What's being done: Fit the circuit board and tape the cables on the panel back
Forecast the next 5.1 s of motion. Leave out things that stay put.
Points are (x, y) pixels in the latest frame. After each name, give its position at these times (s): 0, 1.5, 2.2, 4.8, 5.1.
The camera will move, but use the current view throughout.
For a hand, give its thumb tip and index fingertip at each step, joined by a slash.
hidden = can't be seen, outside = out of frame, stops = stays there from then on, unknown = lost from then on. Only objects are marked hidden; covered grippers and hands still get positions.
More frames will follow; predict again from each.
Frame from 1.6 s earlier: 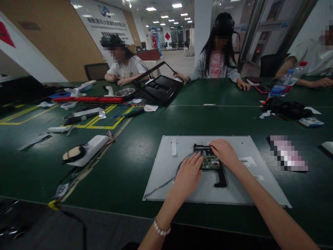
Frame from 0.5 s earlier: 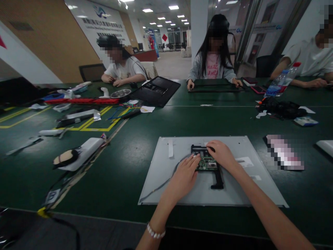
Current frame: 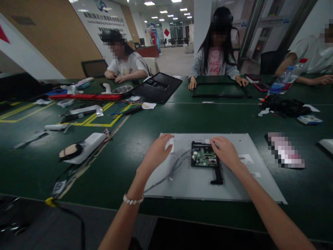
long white tape strip: (171, 145) (179, 162) (179, 164) (173, 171) (173, 171)
left hand: (171, 146)/(176, 139) (178, 160)/(179, 161) (174, 159)/(176, 151) unknown
right hand: (213, 143)/(209, 143) (187, 175)/(182, 174) (186, 173)/(183, 174) unknown

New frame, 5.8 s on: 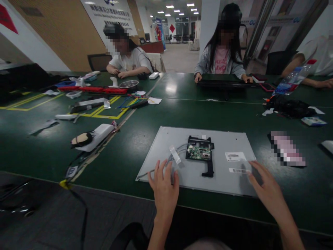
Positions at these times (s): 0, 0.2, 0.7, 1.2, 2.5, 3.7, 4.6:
gray display panel: (200, 160) (192, 160) (181, 156) (168, 151) stops
circuit board in black bracket with cables: (199, 151) (199, 151) (199, 151) (164, 144) (157, 131) stops
long white tape strip: (175, 156) (175, 156) (175, 156) (175, 156) (175, 156) (175, 156) (150, 115)
left hand: (175, 173)/(173, 163) (174, 174)/(173, 164) (174, 174)/(173, 164) (170, 162)/(168, 149) (163, 120)/(163, 116) (139, 121)/(139, 120) (146, 117)/(145, 116)
right hand: (250, 175)/(249, 164) (233, 180)/(234, 165) (213, 181)/(214, 164) (195, 175)/(199, 160) (192, 174)/(196, 159) stops

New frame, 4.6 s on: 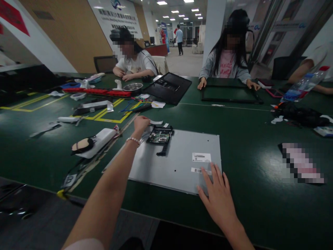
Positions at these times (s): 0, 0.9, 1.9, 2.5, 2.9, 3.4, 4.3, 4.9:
gray display panel: (172, 156) (172, 161) (202, 173) (220, 174) (224, 173) (221, 172) stops
circuit board in black bracket with cables: (160, 135) (160, 135) (160, 135) (160, 135) (160, 135) (203, 147) (215, 158) (215, 158)
left hand: (150, 121)/(149, 121) (132, 134)/(133, 133) (153, 142)/(153, 138) (173, 149)/(172, 140) (187, 155)/(183, 135) (196, 158)/(201, 131) (194, 148)/(193, 130) (164, 124)/(164, 123)
right hand: (199, 187)/(202, 169) (223, 172)/(223, 157) (273, 180)/(268, 167) (271, 181)/(276, 168) (260, 184)/(263, 169) (259, 185)/(261, 170) (258, 183)/(258, 169) (257, 183)/(258, 168)

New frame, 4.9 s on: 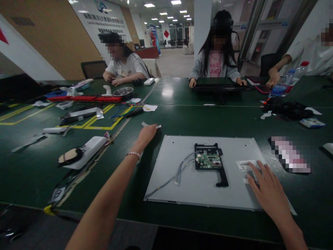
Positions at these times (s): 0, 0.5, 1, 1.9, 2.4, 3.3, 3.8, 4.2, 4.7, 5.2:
long white tape strip: (145, 124) (148, 123) (148, 123) (149, 123) (148, 123) (164, 141) (165, 146) stops
small white tape piece: (159, 126) (158, 126) (159, 126) (158, 127) (159, 126) (173, 147) (208, 170) (209, 169) hidden hidden
left hand: (157, 128)/(157, 127) (152, 127)/(155, 126) (155, 129)/(157, 129) (154, 129)/(158, 126) (154, 131)/(157, 132) (172, 152)/(174, 155) (203, 172)/(207, 170) (203, 169)/(207, 167) (203, 171)/(205, 158) (199, 170)/(206, 163)
right hand: (250, 179)/(250, 164) (249, 179)/(250, 164) (250, 179)/(250, 165) (249, 179)/(250, 164) (250, 180)/(251, 165) (251, 179)/(252, 165) (217, 178)/(210, 172) (216, 172)/(211, 171) (219, 149)/(215, 148) (216, 148)/(211, 148)

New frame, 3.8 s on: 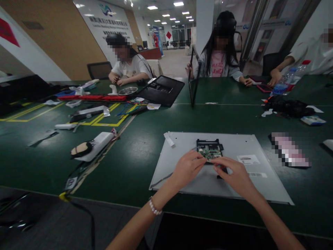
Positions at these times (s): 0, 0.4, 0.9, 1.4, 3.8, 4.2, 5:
long white tape strip: (169, 140) (169, 140) (169, 140) (169, 140) (178, 146) (185, 160) (187, 161)
small white tape piece: (209, 160) (210, 159) hidden hidden (212, 140) stops
left hand: (204, 163)/(208, 161) (204, 160)/(208, 159) (205, 163)/(206, 151) (201, 162)/(207, 156) (172, 140)/(173, 140) (180, 153)/(183, 152) (184, 165)/(187, 158)
right hand: (217, 168)/(211, 163) (216, 163)/(212, 162) (220, 143)/(216, 142) (217, 143)/(213, 143) unknown

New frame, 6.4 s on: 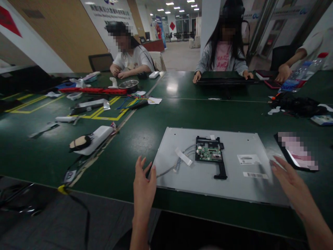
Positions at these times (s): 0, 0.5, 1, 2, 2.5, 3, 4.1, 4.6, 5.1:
gray display panel: (216, 163) (187, 159) (178, 154) (160, 140) stops
circuit board in black bracket with cables: (209, 151) (209, 151) (209, 151) (209, 151) (158, 130) (155, 123) stops
long white tape strip: (184, 157) (184, 157) (184, 157) (184, 157) (184, 157) (184, 157) (184, 157) (132, 129) (138, 104)
left hand: (154, 166)/(141, 155) (151, 169)/(133, 161) (149, 170)/(130, 162) (150, 168)/(136, 159) (167, 137)/(167, 130) (163, 126)/(162, 124) (154, 114)/(157, 107) (130, 127)/(129, 126) (135, 108)/(133, 108)
right hand: (273, 167)/(274, 158) (230, 182)/(228, 164) (209, 178)/(210, 159) (179, 158)/(189, 143) (177, 153)/(177, 143) stops

